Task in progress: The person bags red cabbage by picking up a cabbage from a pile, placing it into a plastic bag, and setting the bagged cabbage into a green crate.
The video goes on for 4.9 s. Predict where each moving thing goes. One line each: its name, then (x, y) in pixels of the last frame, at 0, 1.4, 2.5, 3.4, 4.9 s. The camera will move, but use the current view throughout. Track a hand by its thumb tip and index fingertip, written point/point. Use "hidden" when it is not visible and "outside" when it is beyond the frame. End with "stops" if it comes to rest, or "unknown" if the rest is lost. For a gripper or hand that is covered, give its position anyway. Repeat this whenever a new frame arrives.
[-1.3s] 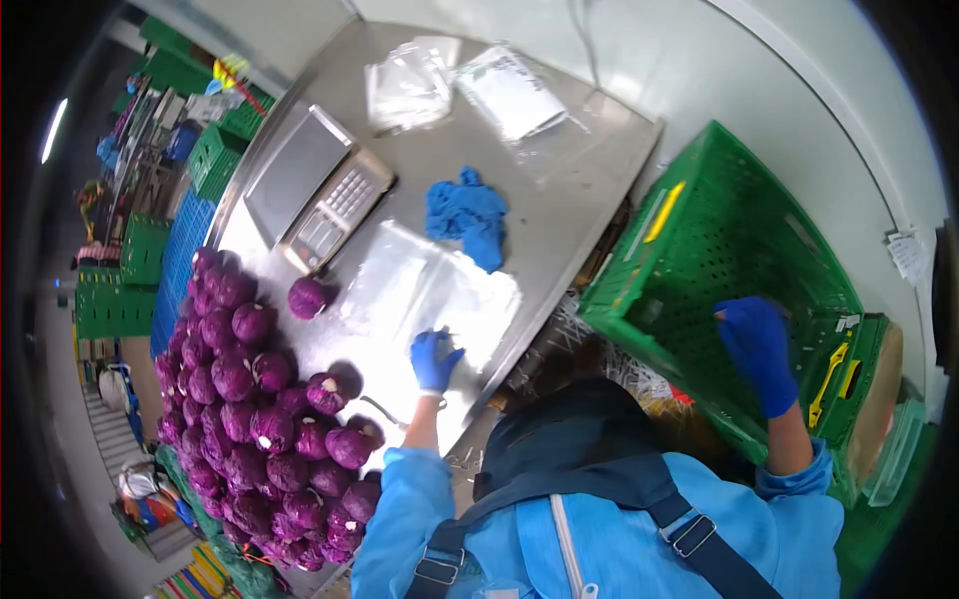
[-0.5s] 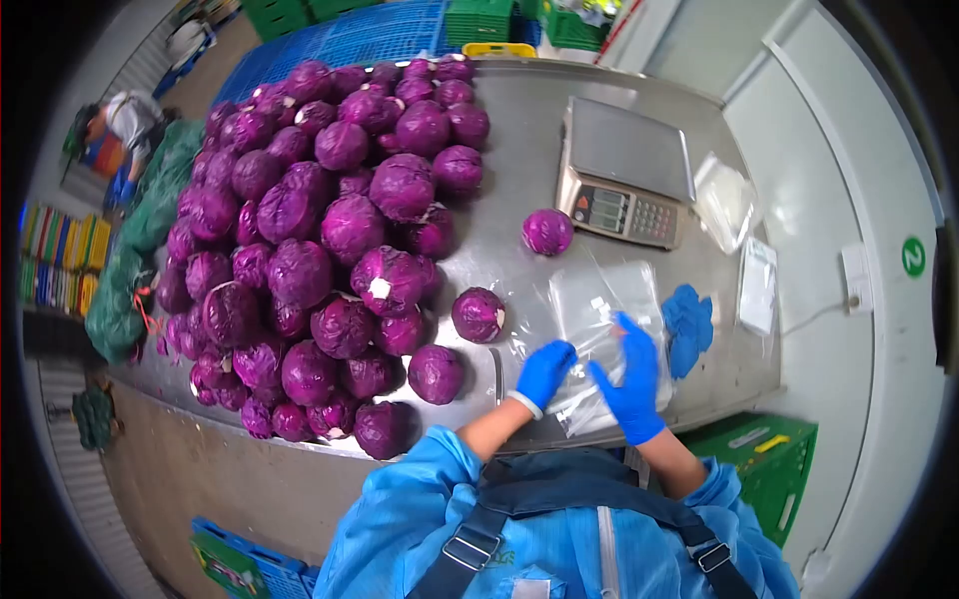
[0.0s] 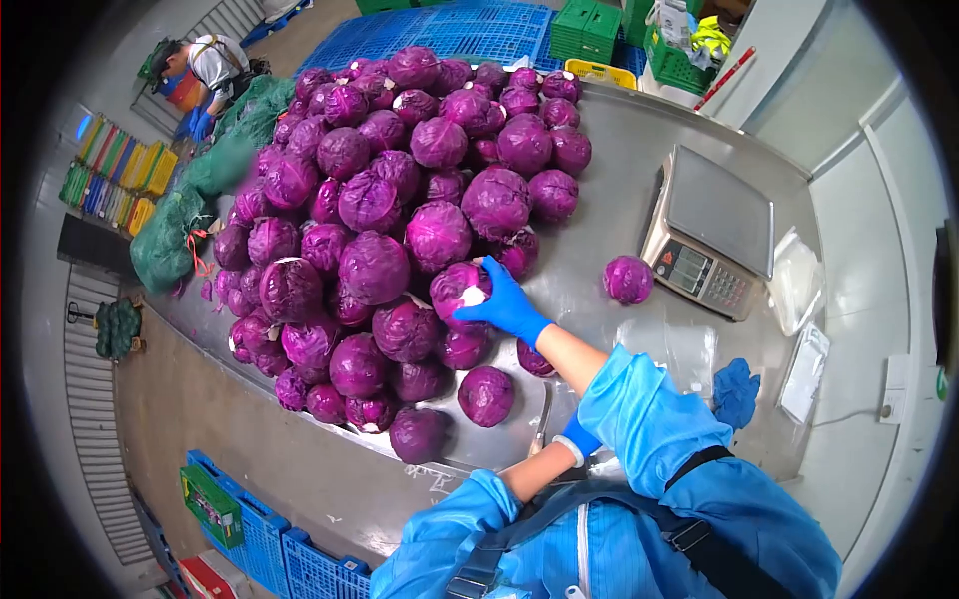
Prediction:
red cabbage: (460, 292) (600, 447) (574, 487) (574, 487) (698, 495)
clear plastic bag: hidden (597, 485) (571, 533) (579, 526) (707, 497)
left hand: (620, 421)/(624, 414) (555, 478)/(590, 469) (525, 552)/(521, 518) (525, 552)/(550, 536) (692, 497)/(692, 463)
right hand: (456, 312)/(474, 259) (624, 509)/(624, 516) (544, 586)/(547, 580) (616, 542)/(617, 525) (713, 514)/(706, 487)

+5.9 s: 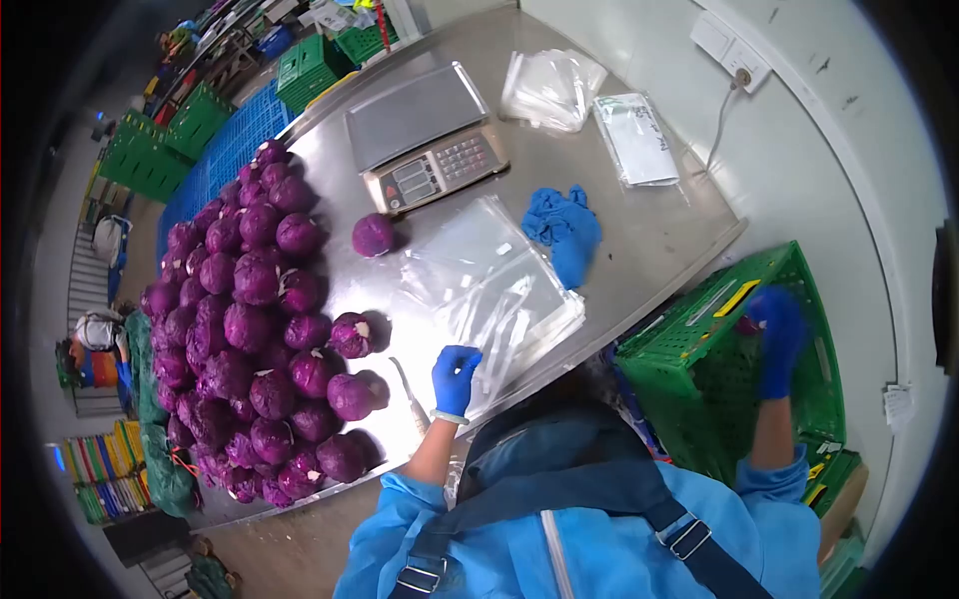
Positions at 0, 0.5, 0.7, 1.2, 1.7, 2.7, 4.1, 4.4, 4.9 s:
red cabbage: (258, 277) (258, 277) (258, 277) (253, 279) (430, 358) (407, 377) (435, 420) (435, 419) (434, 407)
clear plastic bag: (494, 326) (443, 351) (409, 339) (410, 363) (435, 379) (423, 401) (453, 447) (446, 446) (434, 403)
left hand: (477, 357)/(475, 355) (398, 361)/(393, 360) (402, 366)/(399, 362) (408, 370)/(409, 363) (419, 374)/(412, 341) (377, 413)/(394, 387) (396, 491)/(372, 465) (441, 487)/(438, 462) (398, 421)/(423, 418)
right hand: (759, 305)/(759, 298) (466, 374)/(481, 378) (327, 322)/(326, 301) (255, 294)/(228, 262) (422, 353)/(427, 334) (449, 370)/(462, 373) (618, 472)/(605, 453) (495, 451)/(473, 435) (448, 386)/(450, 364)

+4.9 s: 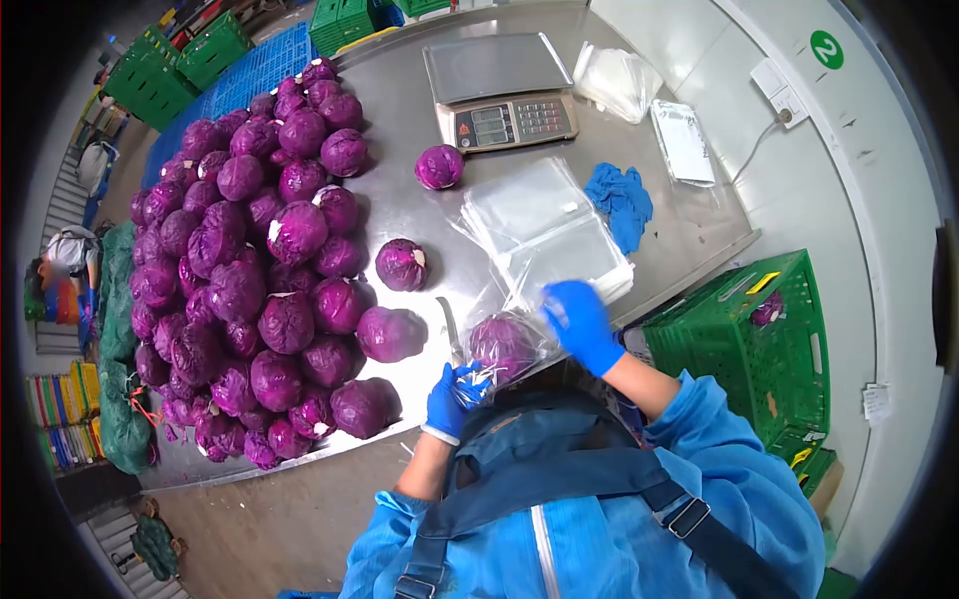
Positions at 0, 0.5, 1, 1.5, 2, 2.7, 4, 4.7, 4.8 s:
red cabbage: (502, 346) (505, 325) (717, 298) (761, 325) (753, 355) stops
red cabbage: (297, 231) (297, 231) (297, 231) (297, 231) (297, 231) (297, 231) (537, 335) (486, 322) (496, 332)
clear plastic bag: (502, 341) (504, 322) (727, 290) (760, 323) (762, 356) stops
clear plastic bag: hidden hidden hidden (562, 313) (576, 301) (491, 340) (517, 314) (538, 363) (536, 372)
left hand: (448, 363)/(476, 362) (471, 328)/(466, 298) (723, 324)/(703, 270) (538, 318)/(538, 309) (542, 323)/(537, 320) (515, 329)/(515, 309) (520, 364)/(539, 316) (478, 386)/(495, 348) (503, 393)/(479, 361)
right hand: (536, 318)/(539, 296) (506, 322)/(500, 290) (733, 303)/(709, 275) (782, 325)/(762, 308) (760, 309)/(758, 302) (367, 337)/(342, 287) (542, 330)/(551, 325) (579, 354)/(591, 360) (588, 381)/(601, 387)

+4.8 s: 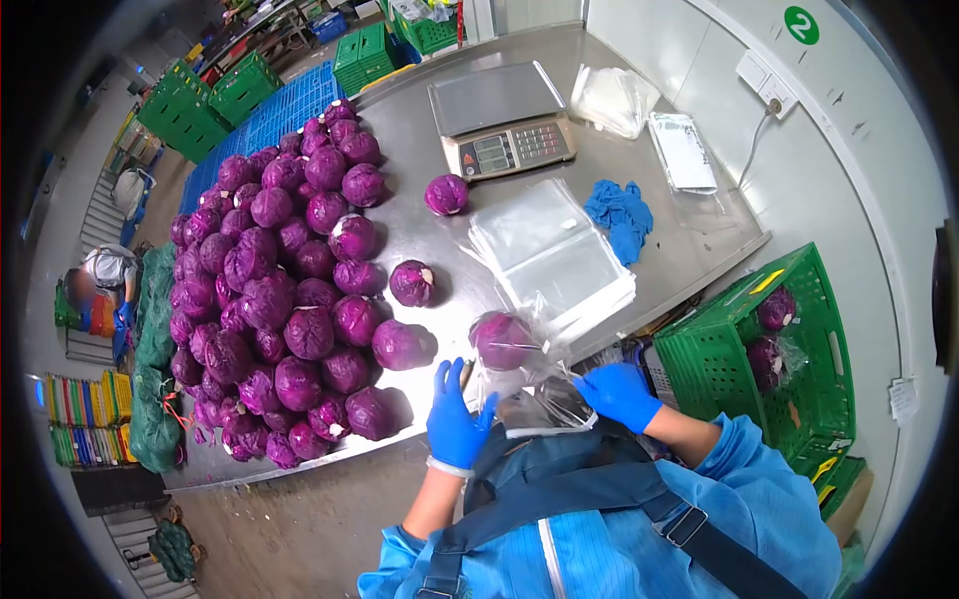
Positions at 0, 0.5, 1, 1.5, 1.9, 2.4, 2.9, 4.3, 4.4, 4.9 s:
red cabbage: (763, 362) (763, 362) (763, 362) (763, 362) (763, 362) (763, 362) (763, 362) (774, 350) (777, 328) (766, 323)
red cabbage: (502, 340) (502, 340) (502, 340) (502, 340) (502, 340) (516, 360) (503, 355) (802, 432) (793, 426) (734, 368)
clear plastic bag: (773, 362) (773, 362) (773, 362) (773, 362) (773, 362) (773, 362) (773, 362) (774, 348) (773, 327) (765, 326)
clear plastic bag: (524, 374) (534, 394) (536, 397) (535, 390) (534, 386) (515, 360) (495, 353) (806, 427) (797, 421) (738, 368)
left hand: (484, 389)/(456, 355) (506, 451)/(485, 421) (513, 451)/(487, 428) (510, 457)/(484, 429) (505, 446)/(496, 419) (461, 365)/(489, 374) (471, 358)/(474, 329) (767, 378)/(766, 374) (772, 362)/(774, 359) (762, 317)/(780, 316)
right hand: (575, 383)/(592, 391) (564, 448)/(564, 432) (595, 458)/(600, 450) (604, 453)/(604, 446) (602, 398)/(583, 387) (566, 323)/(568, 344) (511, 371)/(495, 321) (828, 448)/(814, 425) (820, 438)/(802, 418) (764, 367)/(739, 366)

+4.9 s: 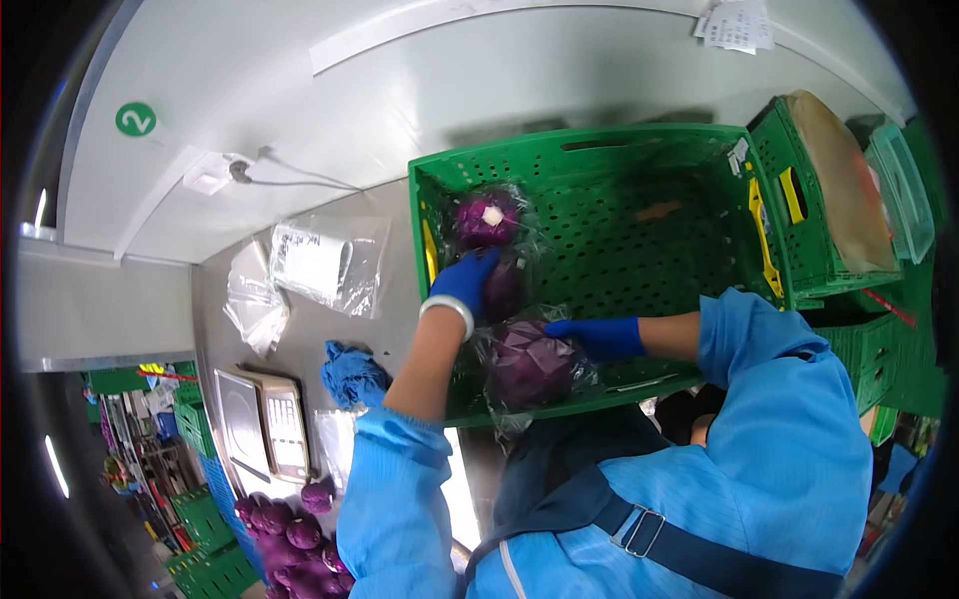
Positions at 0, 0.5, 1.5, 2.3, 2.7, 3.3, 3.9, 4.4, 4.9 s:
red cabbage: (496, 282) (487, 304) stops
red cabbage: (530, 361) (499, 354) hidden hidden hidden hidden hidden hidden hidden
red cabbage: (340, 557) (340, 557) (340, 557) (340, 557) (341, 558) (399, 551) (417, 530) (397, 561) (447, 553)
clear plastic bag: (501, 282) (490, 300) stops
clear plastic bag: (527, 368) (508, 352) hidden hidden hidden hidden hidden hidden hidden
clear plastic bag: hidden hidden (393, 461) (366, 535) (390, 536) (371, 526) (398, 549) (409, 579) (462, 565)
left hand: (485, 287)/(497, 249) (382, 443)/(362, 434) (401, 473)/(401, 471) (398, 542)/(391, 542) (405, 544)/(394, 538) (411, 542)/(391, 530) (429, 553)/(399, 549) (426, 592)/(409, 588) (503, 581)/(472, 586)
right hand: (545, 328)/(532, 350) (550, 337)/(552, 334) (382, 421)/(356, 409) (347, 583)/(315, 577) (347, 575)/(318, 560) (376, 563)/(383, 557) (431, 539)/(415, 514) (400, 549)/(393, 548) (479, 535)/(454, 534)

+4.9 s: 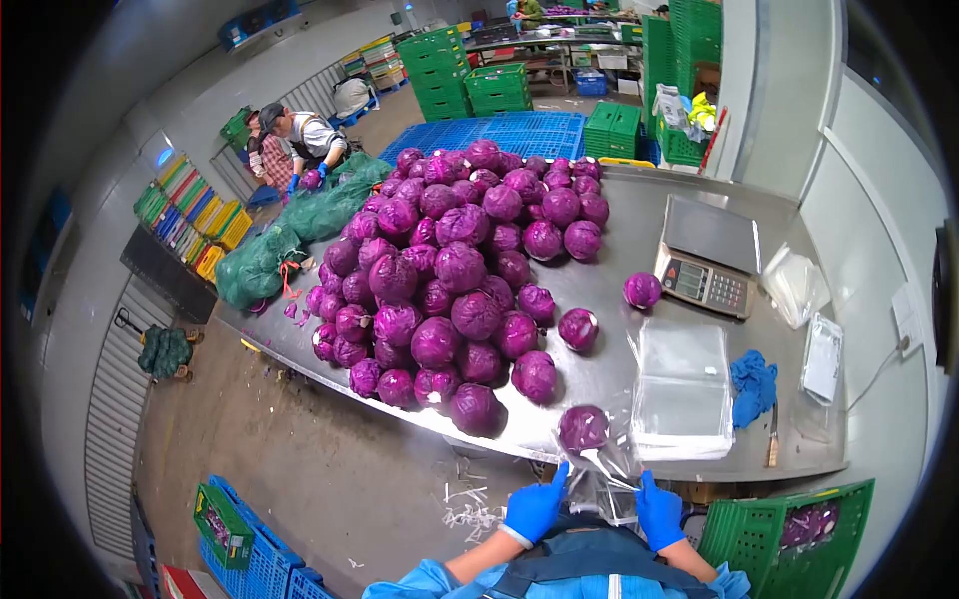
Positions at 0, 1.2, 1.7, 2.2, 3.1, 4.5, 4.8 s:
red cabbage: (583, 430) (583, 430) (583, 430) (581, 435) (571, 436) (801, 563) (788, 578)
clear plastic bag: (596, 464) (591, 473) (581, 468) (581, 436) (568, 426) (800, 566) (790, 576)
left hand: (560, 501)/(561, 464) (542, 516)/(548, 496) (514, 506)/(519, 489) (533, 456)/(547, 462) (562, 433)/(563, 406) (691, 451)/(693, 448) (679, 427)/(686, 418)
right hand: (635, 496)/(644, 471) (544, 532)/(548, 526) (694, 560)/(685, 547) (633, 444)/(628, 458) (580, 458)/(567, 419) (809, 577)/(803, 567) (803, 581)/(802, 582)

